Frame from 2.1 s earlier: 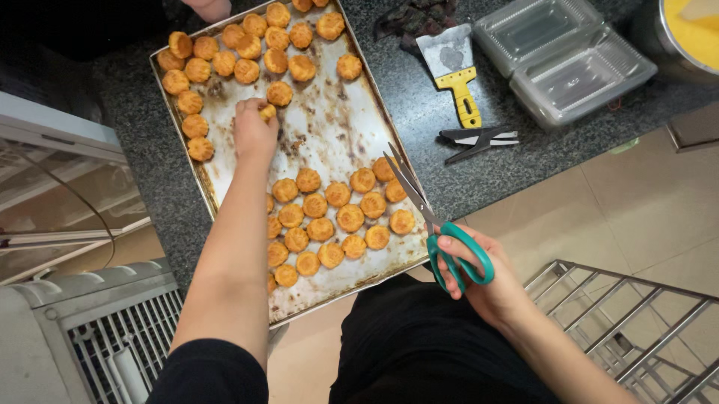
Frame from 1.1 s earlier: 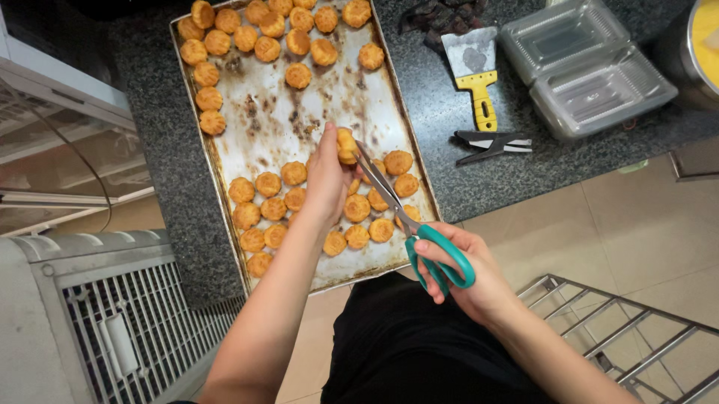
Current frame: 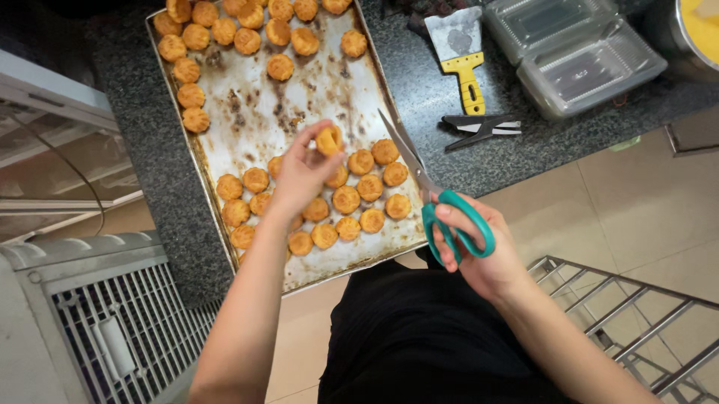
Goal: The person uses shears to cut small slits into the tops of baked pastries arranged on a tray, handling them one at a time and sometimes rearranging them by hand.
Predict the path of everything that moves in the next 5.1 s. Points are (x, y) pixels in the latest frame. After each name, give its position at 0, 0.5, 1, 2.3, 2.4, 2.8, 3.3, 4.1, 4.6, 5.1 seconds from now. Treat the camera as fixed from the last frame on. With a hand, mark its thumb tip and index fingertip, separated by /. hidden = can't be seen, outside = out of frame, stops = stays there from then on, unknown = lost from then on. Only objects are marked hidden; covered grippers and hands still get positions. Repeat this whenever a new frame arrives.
teal-handled shears: (429, 191) (434, 189) (432, 188) (415, 200) (415, 202) (413, 204) (424, 195) (444, 182) (452, 169) (426, 181)
golden puff pastry: (280, 67) (280, 67) (273, 68) (341, 107) (348, 113) (358, 122) (339, 130) stops
golden puff pastry: (304, 42) (304, 42) (304, 42) (304, 42) (304, 42) (304, 42) (304, 42) (304, 42) (292, 37) (328, 91)
left hand: (340, 157)/(327, 125) (337, 161)/(323, 139) (283, 80)/(249, 68) (331, 115)/(341, 100) (338, 120)/(347, 104) (345, 128)/(357, 110) (356, 151)/(345, 118) (346, 143)/(329, 126) (293, 69)/(283, 37) (309, 106)/(331, 99)
right hand: (443, 209)/(430, 202) (448, 205)/(435, 207) (443, 205)/(430, 202) (423, 219)/(414, 208) (424, 220)/(415, 208) (415, 223)/(410, 205) (434, 214)/(424, 203) (454, 198)/(443, 192) (462, 185)/(450, 181) (436, 196)/(428, 194)

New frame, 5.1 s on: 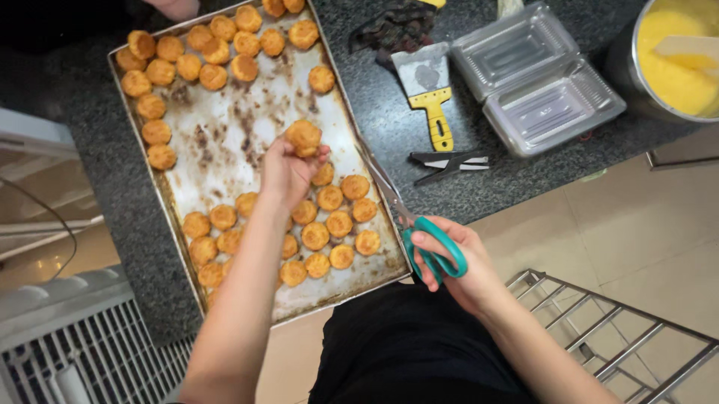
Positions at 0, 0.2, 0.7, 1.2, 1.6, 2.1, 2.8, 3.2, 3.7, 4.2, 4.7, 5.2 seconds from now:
teal-handled shears: (407, 219) (391, 235) (387, 248) (390, 241) (390, 240) (398, 240) (419, 224) (431, 215) (440, 204) (406, 227) (398, 239) (388, 244)
golden puff pastry: (303, 137) (302, 164) (301, 186) (328, 201) (333, 187) (320, 183) (350, 158) stops
golden puff pastry: (321, 79) (321, 79) (321, 79) (321, 79) (321, 79) (321, 79) (321, 79) (316, 75) (331, 85) (337, 148) (322, 177) (308, 190)
left hand: (290, 139)/(311, 130) (280, 143)/(315, 146) (296, 142)/(318, 150) (323, 154)/(344, 162) (334, 164)/(331, 139) (340, 181)/(326, 146) (364, 165)/(342, 141) (320, 86)/(290, 68) (321, 98)/(314, 88) (318, 135)/(350, 139) (305, 153)/(328, 146) (293, 169)/(318, 162)
right hand: (416, 235)/(409, 231) (401, 252)/(393, 248) (397, 265)/(389, 260) (399, 260)/(390, 252) (392, 261)/(388, 242) (403, 256)/(395, 247) (428, 239)/(418, 231) (438, 232)/(428, 227) (449, 221)/(437, 215) (415, 245)/(406, 238) (406, 256)/(397, 250) (401, 261)/(392, 256)

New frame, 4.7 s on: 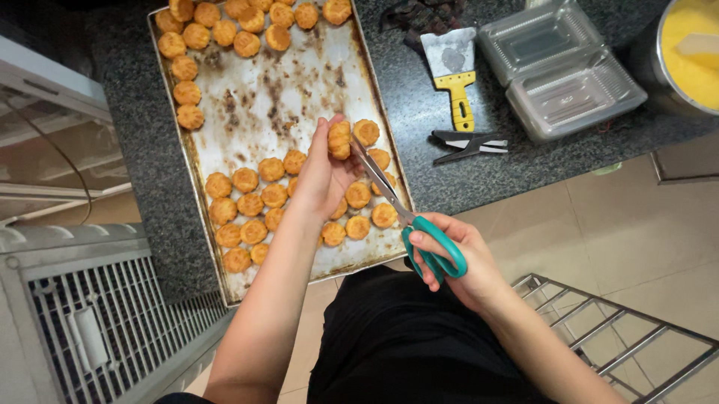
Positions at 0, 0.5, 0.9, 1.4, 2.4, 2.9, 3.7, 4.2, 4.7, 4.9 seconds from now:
teal-handled shears: (407, 217) (396, 220) (390, 228) (388, 228) (387, 227) (390, 225) (415, 215) (389, 215) stops
golden puff pastry: (339, 139) (323, 153) (318, 151) (319, 146) (322, 146) (338, 150) (320, 149) (209, 165) (225, 162) (225, 162)
golden puff pastry: (190, 117) (190, 117) (190, 117) (190, 117) (190, 117) (190, 117) (190, 117) (190, 117) (196, 116) (208, 117)
left hand: (321, 124)/(344, 119) (306, 141)/(332, 136) (293, 127)/(331, 148) (295, 126)/(327, 139) (298, 125)/(332, 139) (314, 133)/(344, 131) (330, 166)/(308, 130) (230, 170)/(210, 148) (222, 123)/(197, 100) (234, 123)/(208, 102)
right hand: (413, 234)/(405, 229) (408, 239)/(399, 234) (400, 245)/(391, 236) (398, 246)/(390, 234) (394, 248)/(385, 229) (390, 247)/(386, 223) (422, 235)/(413, 223) (399, 233)/(392, 228) (395, 228)/(392, 228) (394, 229)/(389, 226)

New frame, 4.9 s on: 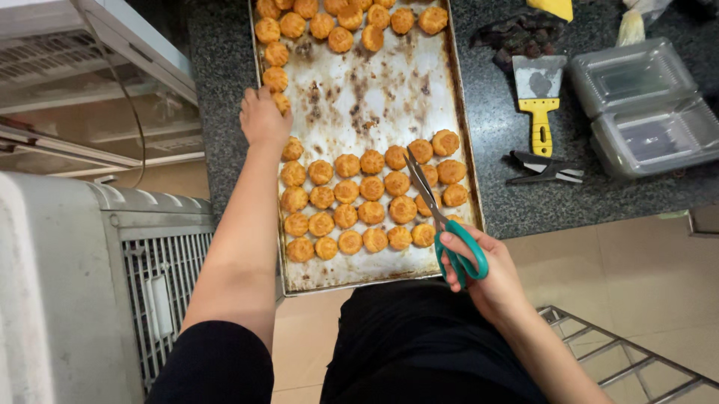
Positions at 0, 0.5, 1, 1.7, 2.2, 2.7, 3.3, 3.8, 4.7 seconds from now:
teal-handled shears: (439, 218) (421, 224) (419, 230) (424, 224) (422, 228) (436, 219) (422, 211) (439, 210) (424, 226)
golden puff pastry: (280, 102) (342, 133) (360, 143) (382, 151) (376, 155) (314, 125) (311, 142) stops
golden puff pastry: (275, 79) (275, 79) (275, 79) (275, 79) (275, 79) (275, 79) (275, 79) (285, 85) (380, 139)
left hand: (289, 113)/(270, 89) (327, 126)/(340, 123) (340, 123)/(359, 127) (360, 136)/(381, 138) (381, 175)/(372, 134) (322, 139)/(296, 108) (303, 121)/(290, 107) (295, 95)/(274, 83) (356, 125)/(376, 128)
right hand: (446, 236)/(438, 234) (430, 244)/(421, 236) (427, 251)/(417, 237) (431, 243)/(422, 234) (424, 246)/(417, 230) (444, 238)/(433, 230) (429, 230)/(421, 223) (444, 226)/(437, 221) (432, 246)/(424, 240)

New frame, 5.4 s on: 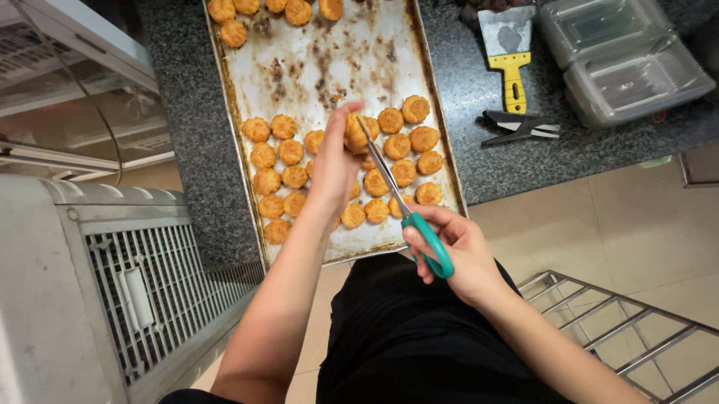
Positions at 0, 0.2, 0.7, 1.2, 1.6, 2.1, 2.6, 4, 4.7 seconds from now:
teal-handled shears: (407, 212) (407, 215) (404, 218) (407, 216) (404, 214) (402, 210) (403, 209) (503, 175) (585, 149)
metal baking tray: (330, 91) (330, 91) (330, 91) (330, 91) (330, 91) (330, 91) (330, 91) (330, 91) (329, 133)
golden puff pastry: (355, 134) (355, 139) (334, 130) (356, 138) (349, 140) (357, 150) (350, 148) (296, 171) (296, 171)
left hand: (343, 122)/(360, 109) (360, 159)/(351, 110) (349, 149)/(336, 110) (362, 158)/(357, 116) (356, 159)/(346, 121) (358, 168)/(357, 132) (356, 165)/(347, 129) (431, 151)/(420, 149) (426, 171)/(418, 167)
right hand: (409, 233)/(402, 213) (408, 236)/(404, 216) (409, 241)/(401, 222) (408, 236)/(403, 217) (406, 234)/(399, 213) (406, 232)/(400, 216) (407, 232)/(402, 215) (505, 192)/(499, 191) (601, 166)/(590, 170)

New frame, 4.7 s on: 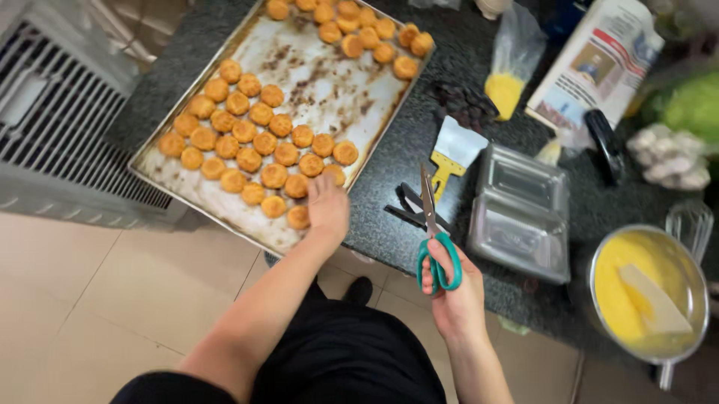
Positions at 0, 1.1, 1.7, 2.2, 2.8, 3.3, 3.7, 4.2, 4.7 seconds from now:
teal-handled shears: (433, 228) (413, 207) (451, 201) (360, 187) (357, 180) (356, 178) (356, 178) (368, 168) (348, 173)
metal baking tray: (286, 112) (250, 134) (240, 130) stops
golden puff pastry: (406, 67) (406, 67) (389, 145) (310, 124) (318, 113) (325, 122) (317, 119) (275, 126) (249, 142)
left hand: (338, 201)/(335, 195) (357, 182)/(350, 172) (400, 151)/(389, 136) (295, 96)/(317, 96) (296, 85)/(322, 94) (303, 95)/(334, 99) (329, 148)/(317, 96) (290, 146)/(264, 103) (261, 158)/(238, 125)
right hand: (435, 244)/(429, 246) (412, 218)/(409, 221) (447, 215)/(446, 214) (363, 203)/(359, 196) (361, 195)/(357, 190) (354, 193)/(355, 182) (354, 194)/(355, 181) (374, 184)/(369, 181) (354, 188)/(351, 187)

